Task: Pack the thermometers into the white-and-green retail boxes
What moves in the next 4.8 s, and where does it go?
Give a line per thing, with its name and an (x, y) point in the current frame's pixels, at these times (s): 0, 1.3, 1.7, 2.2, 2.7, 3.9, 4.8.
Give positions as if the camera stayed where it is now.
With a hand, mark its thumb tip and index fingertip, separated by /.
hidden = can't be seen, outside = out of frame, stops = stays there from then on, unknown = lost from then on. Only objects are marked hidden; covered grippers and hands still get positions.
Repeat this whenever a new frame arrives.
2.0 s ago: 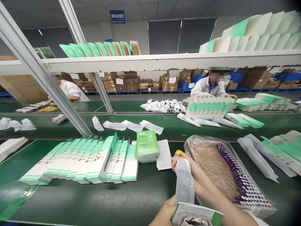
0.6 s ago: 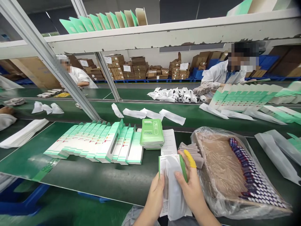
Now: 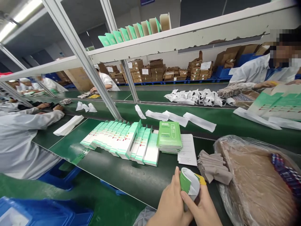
thermometer in white sleeve: (192, 182) (247, 213) (227, 189) (216, 186) (190, 198) (187, 190) (195, 191)
green manual with white card and pouch: (185, 183) (229, 202) (219, 180) (201, 183) (181, 196) (177, 189) hidden
white-and-green retail box: (129, 139) (171, 192) (174, 194) (187, 190) (192, 199) (187, 190) (196, 186)
purple battery pack: hidden hidden hidden hidden hidden (278, 161) (195, 186)
left hand: (196, 207)/(178, 169) (171, 214)/(167, 179) (172, 197)/(178, 178) (199, 200)/(183, 174) (198, 212)/(186, 178) (195, 200)/(189, 180) (181, 190)/(190, 175)
right hand: (183, 192)/(186, 177) (240, 187)/(230, 176) (226, 171)/(228, 163) (199, 193)/(211, 169) (215, 206)/(206, 184) (280, 164)/(284, 164) (216, 193)/(213, 175)

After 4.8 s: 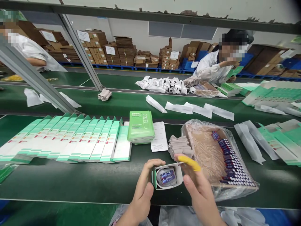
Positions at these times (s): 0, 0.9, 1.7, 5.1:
white-and-green retail box: (167, 176) (171, 176) (170, 178) (202, 102)
left hand: (153, 187)/(162, 165) (165, 187)/(169, 190) (165, 190)/(169, 191) unknown
right hand: (184, 176)/(182, 161) (174, 185)/(170, 170) (177, 187)/(171, 185) unknown

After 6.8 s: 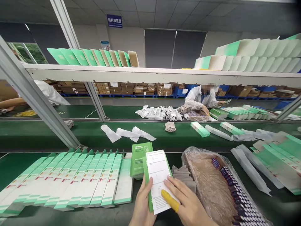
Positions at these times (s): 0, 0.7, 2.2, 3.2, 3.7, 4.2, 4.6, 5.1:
green instruction manual: (150, 183) (167, 220) hidden hidden hidden hidden (161, 201) (161, 201)
white printed card: (160, 181) (162, 219) hidden hidden hidden hidden (153, 206) (153, 206)
stack of gray cloth pouches: (183, 177) (181, 180) hidden hidden hidden (175, 194) (175, 183) (181, 183)
left hand: (155, 177)/(151, 167) (158, 214)/(155, 196) unknown
right hand: (173, 200)/(163, 194) (180, 186)/(173, 175) unknown

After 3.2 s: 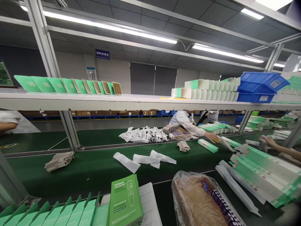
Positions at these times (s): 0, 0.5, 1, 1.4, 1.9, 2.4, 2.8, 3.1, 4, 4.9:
stack of gray cloth pouches: hidden hidden outside outside outside outside outside outside (167, 207) (172, 206)

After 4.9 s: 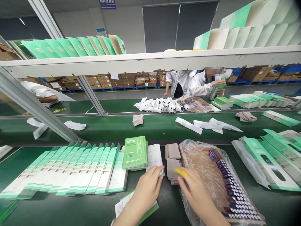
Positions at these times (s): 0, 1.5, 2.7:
green instruction manual: (140, 210) (154, 198) (152, 188)
white printed card: (129, 206) (151, 197) (152, 196)
single gray cloth pouch: hidden (170, 151) (161, 186)
left hand: (161, 174)/(167, 166) (151, 190)/(152, 189) (152, 174)/(159, 177)
right hand: (180, 178)/(174, 172) (174, 150)/(169, 145) (163, 180)/(157, 166)

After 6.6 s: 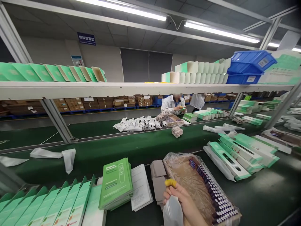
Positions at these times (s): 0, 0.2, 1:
thermometer in white sleeve: (173, 212) (162, 216) outside
right hand: (169, 185)/(167, 185) (168, 200)/(163, 193) (149, 215)/(146, 193)

